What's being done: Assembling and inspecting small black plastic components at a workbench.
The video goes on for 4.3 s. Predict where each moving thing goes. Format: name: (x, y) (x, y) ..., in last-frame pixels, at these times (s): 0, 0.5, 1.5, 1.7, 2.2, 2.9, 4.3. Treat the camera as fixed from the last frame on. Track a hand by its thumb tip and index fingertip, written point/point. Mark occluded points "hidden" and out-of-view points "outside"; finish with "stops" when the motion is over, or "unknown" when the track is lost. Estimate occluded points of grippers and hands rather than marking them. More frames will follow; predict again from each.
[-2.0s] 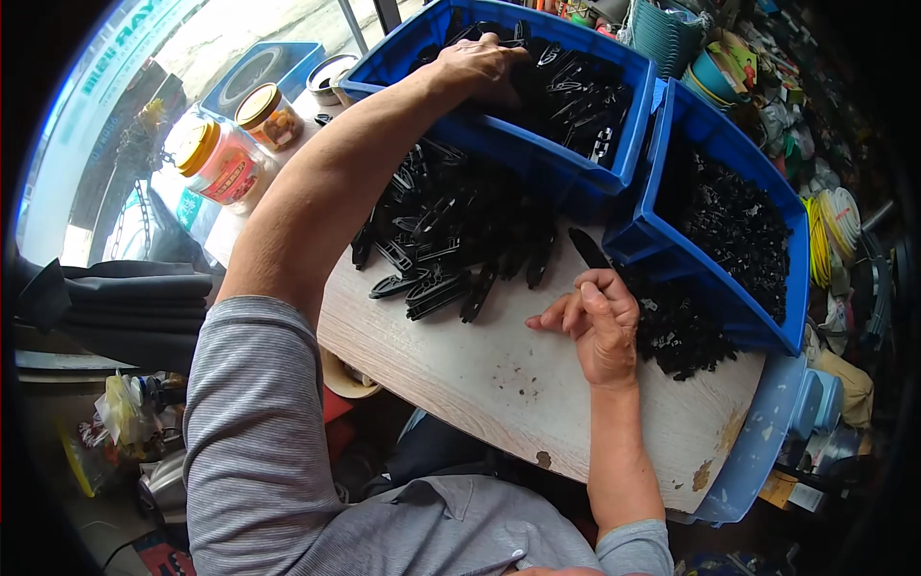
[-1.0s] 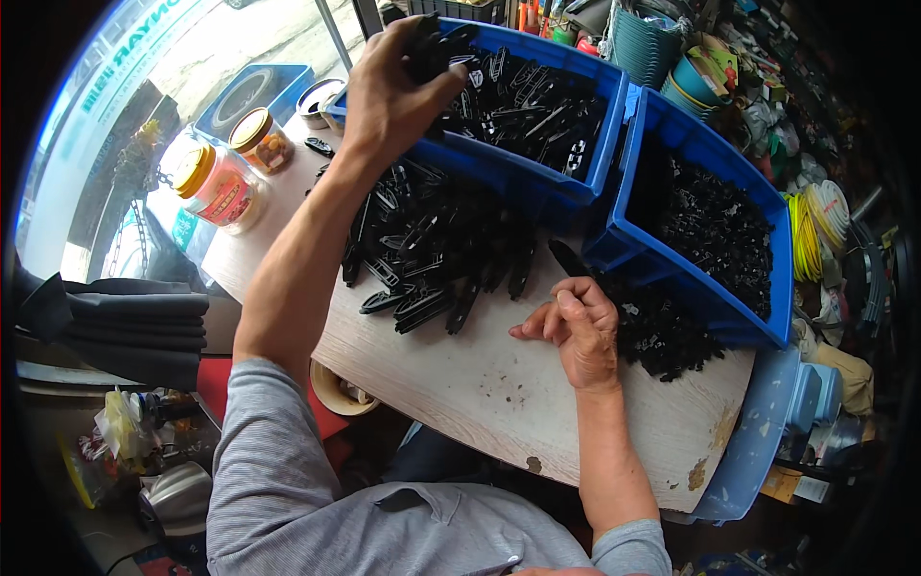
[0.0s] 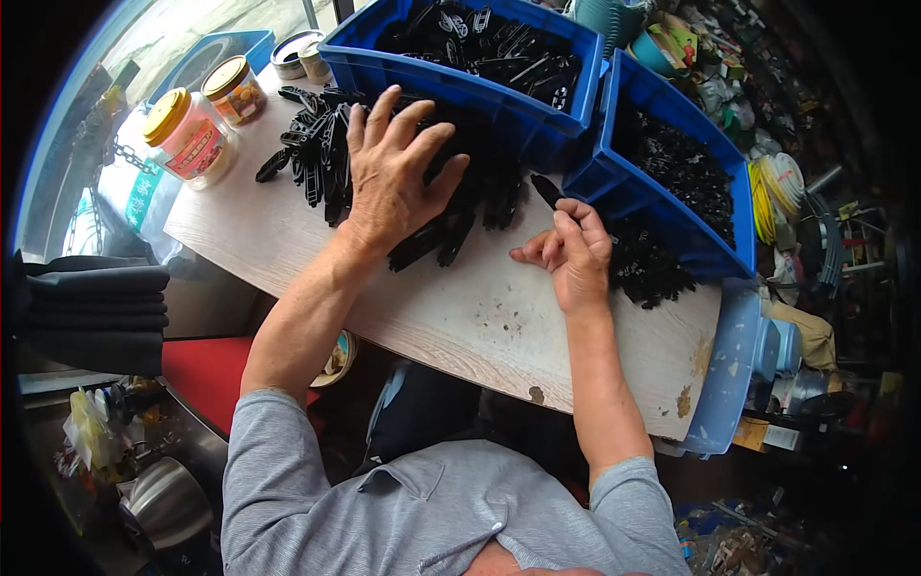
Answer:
oblong black plastic shell: (550, 193) (546, 190) (543, 295) (541, 295) (543, 303) stops
left hand: (458, 157)/(451, 125) (455, 151)/(444, 128) (527, 301)/(534, 286) (529, 300)/(534, 286) (534, 307)/(537, 292) (531, 306)/(528, 296) (532, 303)/(529, 293)
right hand: (559, 213)/(552, 205) (544, 200)/(557, 192) (599, 303)/(601, 303) (640, 298)/(642, 303) (642, 290)/(644, 297) (636, 295)/(639, 295) (635, 302)/(635, 305)

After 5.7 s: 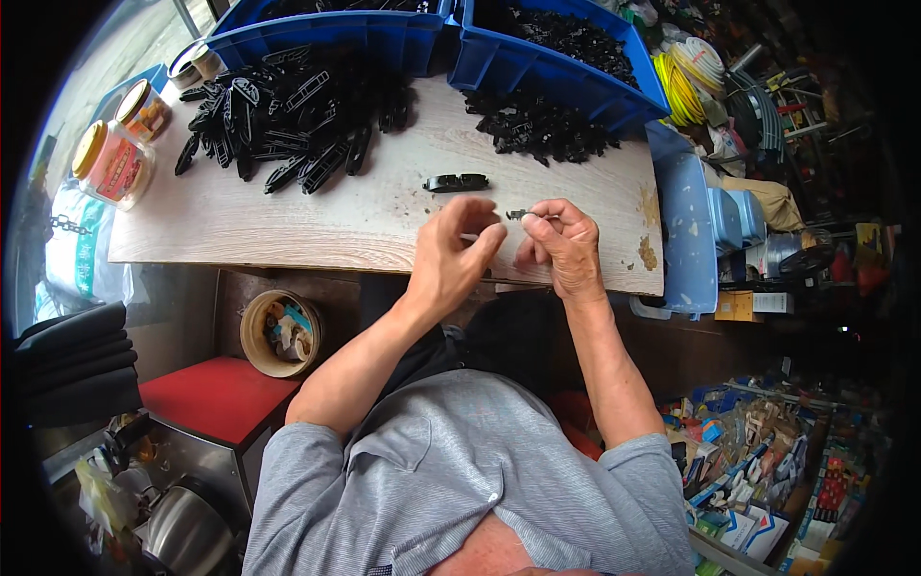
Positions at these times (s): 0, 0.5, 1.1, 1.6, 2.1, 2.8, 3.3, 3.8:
oblong black plastic shell: (456, 183) (469, 184) (482, 196) (501, 199) (508, 208) (517, 218) stops
left hand: (498, 230)/(491, 215) (455, 192)/(459, 180) (471, 216)/(470, 195) (481, 209)/(480, 190) (499, 206)/(502, 203) (518, 196)/(518, 204) (510, 196)/(507, 201) (516, 202)/(514, 208)
right hand: (527, 220)/(530, 215) (542, 207)/(540, 204) (538, 206)/(537, 203) (538, 200)/(534, 196) (534, 205)/(530, 200) (539, 211)/(539, 206) (537, 209)/(535, 205) (530, 207)/(533, 232)

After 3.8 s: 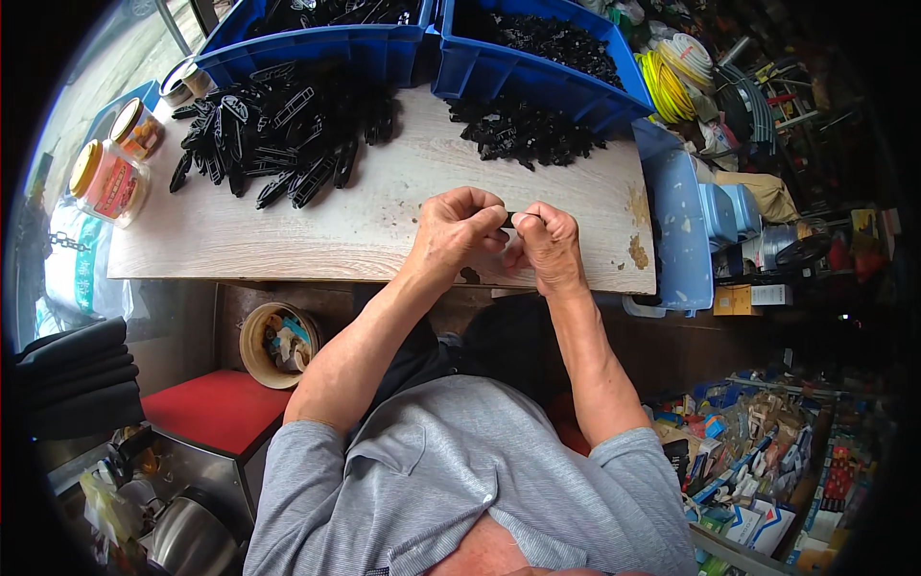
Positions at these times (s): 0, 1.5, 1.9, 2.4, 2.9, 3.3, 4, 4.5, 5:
oblong black plastic shell: (345, 164) (345, 164) (345, 164) (392, 176) (411, 180) (487, 210) (495, 209) (515, 209) hidden
left hand: (501, 208)/(499, 214) (502, 191)/(505, 200) (445, 192)/(437, 174) (377, 200)/(382, 179) (399, 194)/(397, 173) (497, 217)/(496, 202) (490, 200)/(492, 206) (499, 192)/(494, 192) (497, 164)/(498, 158)
right hand: (515, 212)/(520, 237) (530, 196)/(523, 190) (534, 204)/(532, 203) (537, 200)/(534, 200) (535, 194)/(532, 192) (521, 201)/(522, 194) (511, 199)/(506, 207) (538, 203)/(535, 225) (628, 198)/(618, 208)

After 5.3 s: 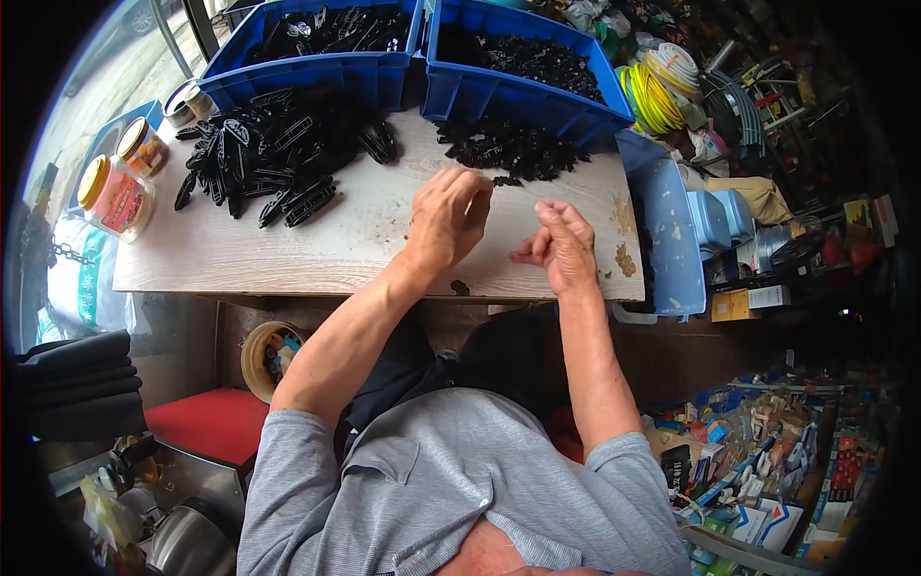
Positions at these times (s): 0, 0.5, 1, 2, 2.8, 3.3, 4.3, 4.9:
small black clip: (504, 181) (495, 208) (491, 232) (476, 222) (480, 229) hidden hidden hidden
oblong black plastic shell: (309, 204) (309, 204) (309, 204) (431, 236) (474, 236) (479, 237) hidden hidden
small black clip: hidden hidden hidden hidden hidden hidden (500, 204) (501, 228)
oblong black plastic shell: hidden hidden hidden (308, 192) (308, 192) (308, 192) (308, 192) (333, 200)
left hand: (479, 193)/(485, 188) (473, 222)/(478, 218) (411, 229)/(408, 205) (437, 247)/(431, 229) (469, 225)/(471, 231) (470, 223)/(475, 233) (492, 205)/(491, 209) (358, 204)/(351, 183)
right hand: (542, 207)/(538, 204) (501, 218)/(498, 202) (505, 225)/(502, 228) (496, 222)/(489, 218) (490, 228)/(491, 222) (491, 224)/(495, 248) (532, 214)/(526, 210) (513, 220)/(510, 221)

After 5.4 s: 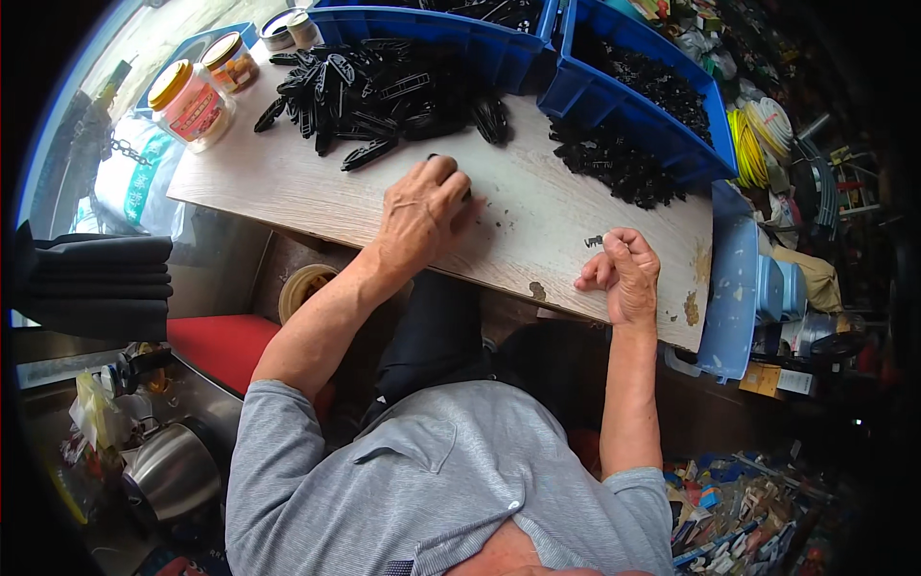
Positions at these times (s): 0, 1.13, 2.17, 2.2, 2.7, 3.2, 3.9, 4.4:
oblong black plastic shell: (452, 179) (529, 213) (571, 243) (571, 244) (581, 239) (608, 236) hidden hidden
small black clip: hidden hidden hidden hidden hidden hidden (555, 164) (585, 191)
left hand: (464, 196)/(460, 183) (522, 226)/(526, 194) (592, 253)/(583, 239) (592, 252)/(583, 239) (572, 234)/(573, 238) (558, 177)/(558, 163) (541, 169)/(546, 162) (568, 196)/(569, 192)
right hand: (610, 235)/(605, 235) (603, 234)/(599, 229) (601, 243)/(601, 235) (601, 242)/(601, 235) (592, 231)/(588, 245) (628, 236)/(619, 258) (686, 244)/(677, 259) (605, 210)/(598, 216)

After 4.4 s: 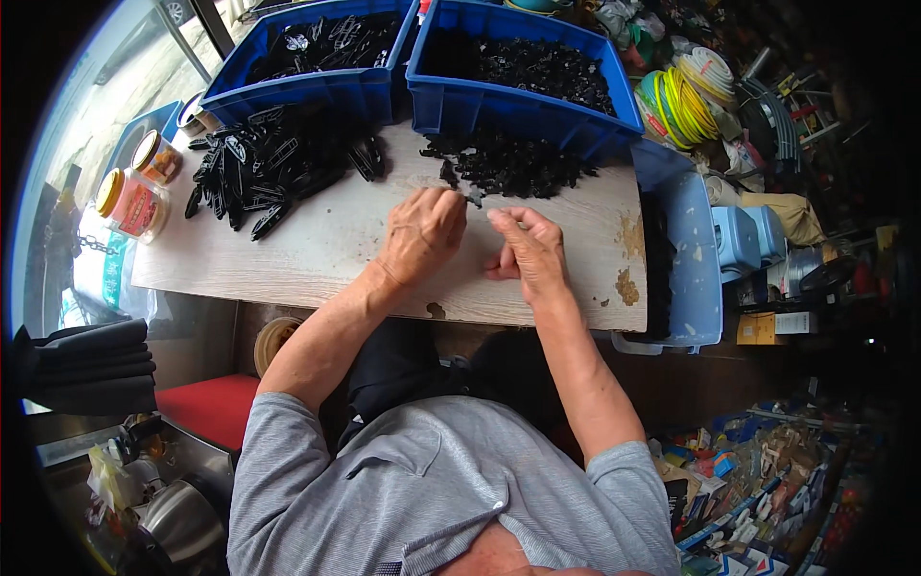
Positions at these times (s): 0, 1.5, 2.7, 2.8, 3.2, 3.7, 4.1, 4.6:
small black clip: (472, 200) (471, 215) (445, 239) (445, 243) hidden hidden hidden hidden
oblong black plastic shell: (271, 220) (271, 220) (421, 250) (426, 251) (438, 248) (440, 254) (579, 221) hidden
left hand: (457, 209)/(454, 206) (461, 211)/(465, 220) (426, 258)/(426, 242) (438, 259)/(439, 243) (434, 239)/(438, 244) (433, 243)/(436, 250) (456, 199)/(460, 187) (446, 230)/(443, 223)
right hand: (495, 213)/(495, 220) (479, 221)/(482, 220) (460, 238)/(459, 229) (457, 240)/(457, 232) (453, 240)/(454, 234) (449, 244)/(462, 269) (604, 224)/(592, 243) (522, 231)/(521, 226)

